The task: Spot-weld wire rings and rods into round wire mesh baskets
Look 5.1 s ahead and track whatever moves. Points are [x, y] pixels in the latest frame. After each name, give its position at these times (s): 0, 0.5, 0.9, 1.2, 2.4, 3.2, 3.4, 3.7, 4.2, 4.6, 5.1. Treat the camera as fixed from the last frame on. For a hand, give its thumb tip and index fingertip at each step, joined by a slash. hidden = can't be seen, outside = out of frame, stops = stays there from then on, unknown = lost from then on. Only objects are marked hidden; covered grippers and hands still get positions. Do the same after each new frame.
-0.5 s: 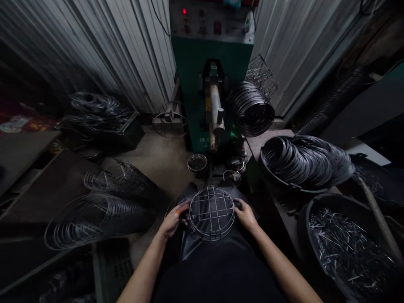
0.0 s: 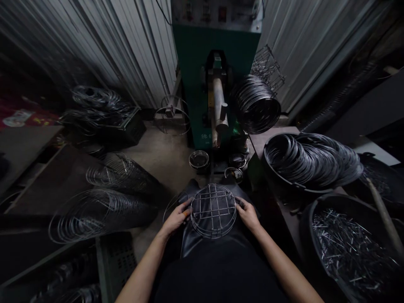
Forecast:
thin wire ring: [178, 214] [175, 216] [172, 212] [177, 215] [180, 209] [202, 186] [210, 186] [214, 207] [216, 203] [214, 208] [214, 208]
left hand: [195, 209]/[194, 199] [199, 233]/[193, 202] [205, 233]/[195, 203] [198, 228]/[193, 203] [203, 230]/[194, 197] [178, 190]/[182, 180] [186, 195]/[188, 184] [187, 183]/[193, 181] [201, 206]/[198, 197] [200, 212]/[196, 201] [199, 202]/[197, 195]
right hand: [234, 203]/[231, 198] [233, 208]/[231, 199] [234, 209]/[231, 200] [237, 204]/[234, 198] [233, 204]/[231, 198] [222, 203]/[217, 200] [226, 200]/[220, 200] [240, 201]/[234, 194] [239, 219]/[227, 215] [239, 222]/[227, 218] [233, 196]/[232, 192]

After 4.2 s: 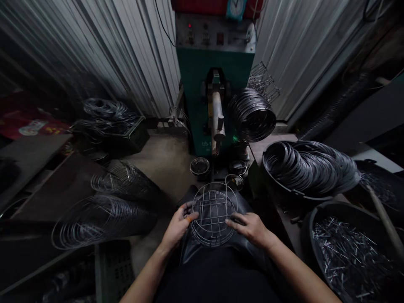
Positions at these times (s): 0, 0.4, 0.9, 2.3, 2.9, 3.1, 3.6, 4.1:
round wire mesh basket: [213, 217] [212, 217] [212, 216] [213, 217] [210, 219] [205, 223] [197, 230] [194, 232]
left hand: [200, 212]/[197, 203] [199, 218]/[195, 207] [198, 208]/[197, 201] [199, 193]/[196, 185] [211, 197]/[211, 196] [203, 199]/[202, 199] [194, 205]/[194, 204] [178, 217]/[186, 201]
right hand: [236, 225]/[225, 221] [237, 228]/[225, 224] [231, 202]/[230, 198] [241, 191]/[242, 188] [242, 202]/[242, 201] [237, 211]/[237, 209] [244, 211]/[244, 209] [211, 196]/[216, 198]

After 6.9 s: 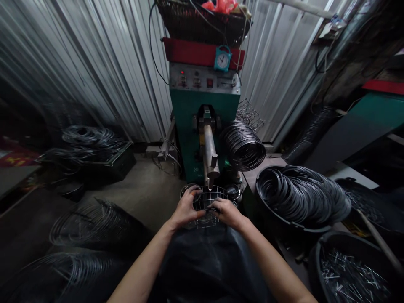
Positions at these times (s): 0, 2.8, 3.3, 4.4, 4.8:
round wire mesh basket: [208, 205] [210, 216] [217, 220] [209, 206] [209, 205]
right hand: [210, 211]/[207, 209] [235, 235]/[231, 227] [221, 226]/[215, 224] [213, 209]/[207, 207] [213, 207]/[208, 204]

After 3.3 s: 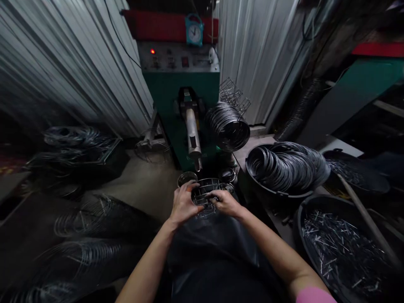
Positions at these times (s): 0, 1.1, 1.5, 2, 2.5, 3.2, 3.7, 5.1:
round wire mesh basket: [206, 196] [199, 186] [199, 185] [200, 179] [198, 175] [191, 183] [201, 198] [198, 185]
left hand: [200, 204]/[198, 185] [194, 190]/[193, 176] [197, 187]/[195, 173] [197, 182]/[194, 167] [195, 174]/[190, 163] [185, 190]/[172, 176] [196, 207]/[190, 184] [195, 186]/[191, 172]
right hand: [210, 200]/[204, 199] [202, 188]/[197, 186] [203, 186]/[197, 184] unknown

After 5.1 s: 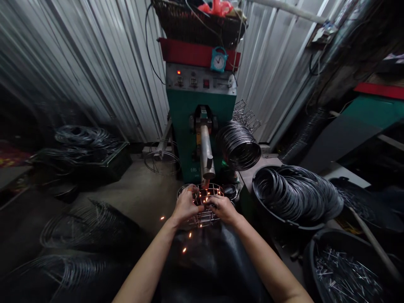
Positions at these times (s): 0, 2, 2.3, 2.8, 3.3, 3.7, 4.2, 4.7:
round wire mesh basket: [205, 205] hidden [211, 216] [212, 220] [210, 218] [207, 212] [205, 205] [207, 204]
right hand: [208, 207]/[203, 204] [233, 235]/[231, 230] [218, 222]/[216, 215] [213, 228]/[207, 225] [213, 228]/[207, 226] [210, 221]/[205, 220] [210, 207]/[205, 208] [211, 207]/[206, 206]

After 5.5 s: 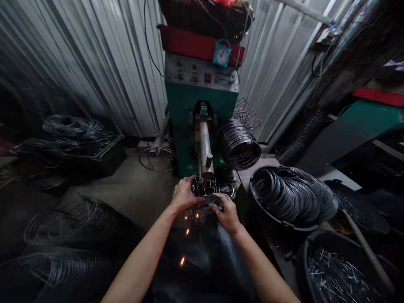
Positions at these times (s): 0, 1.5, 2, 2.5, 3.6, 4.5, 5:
round wire mesh basket: [204, 196] [198, 201] [206, 218] [206, 223] [201, 208] [202, 196] [200, 191]
left hand: [202, 197]/[195, 176] [190, 211]/[180, 189] [198, 228]/[198, 198] [200, 231]/[198, 200] [195, 212]/[194, 186] [199, 199]/[191, 177] [198, 193]/[187, 174]
right hand: [211, 204]/[211, 195] [232, 232]/[230, 231] [216, 224]/[215, 218] [211, 234]/[206, 227] [208, 213]/[200, 209] [220, 206]/[220, 205] [237, 224]/[236, 222]

